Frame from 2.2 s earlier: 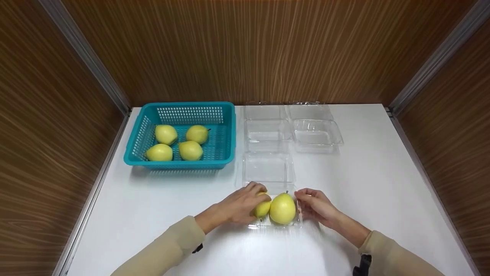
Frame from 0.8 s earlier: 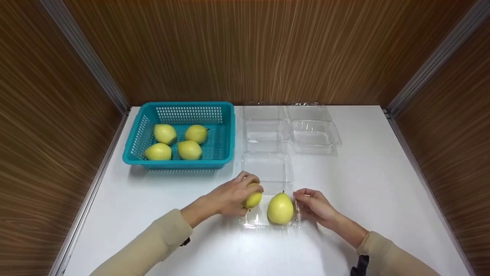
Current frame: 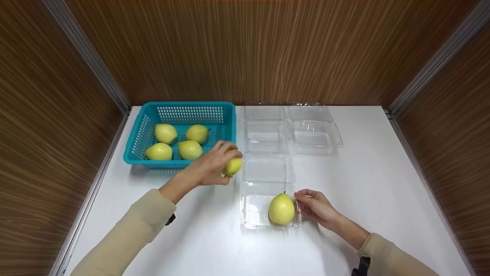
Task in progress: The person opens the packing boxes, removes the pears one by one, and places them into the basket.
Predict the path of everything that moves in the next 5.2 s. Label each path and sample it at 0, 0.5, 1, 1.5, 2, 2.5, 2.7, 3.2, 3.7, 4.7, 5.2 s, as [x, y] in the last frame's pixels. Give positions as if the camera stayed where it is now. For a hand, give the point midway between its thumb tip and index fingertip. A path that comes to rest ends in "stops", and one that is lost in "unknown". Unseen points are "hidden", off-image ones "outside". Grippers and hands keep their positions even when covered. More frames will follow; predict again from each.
yellow pear: [230, 164] [215, 147] [208, 143] [201, 144] [202, 145] [205, 147] [211, 145] [209, 146] stops
left hand: [239, 166] [226, 148] [220, 142] [213, 143] [214, 145] [216, 145] [218, 141] [234, 147] [256, 165] [283, 212] [287, 214]

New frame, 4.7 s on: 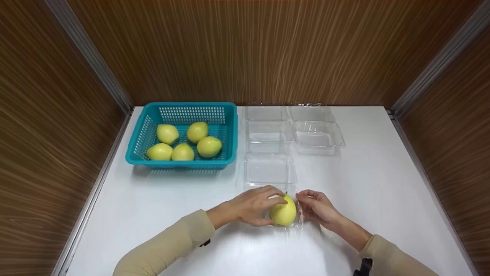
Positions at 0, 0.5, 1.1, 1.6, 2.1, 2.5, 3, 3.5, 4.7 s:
yellow pear: [283, 210] [283, 210] [284, 210] [283, 210] [282, 209] [279, 204] [272, 192] [256, 165] [219, 129]
left hand: [284, 212] [289, 215] [292, 213] [292, 214] [291, 213] [287, 207] [280, 195] [264, 169] [230, 127]

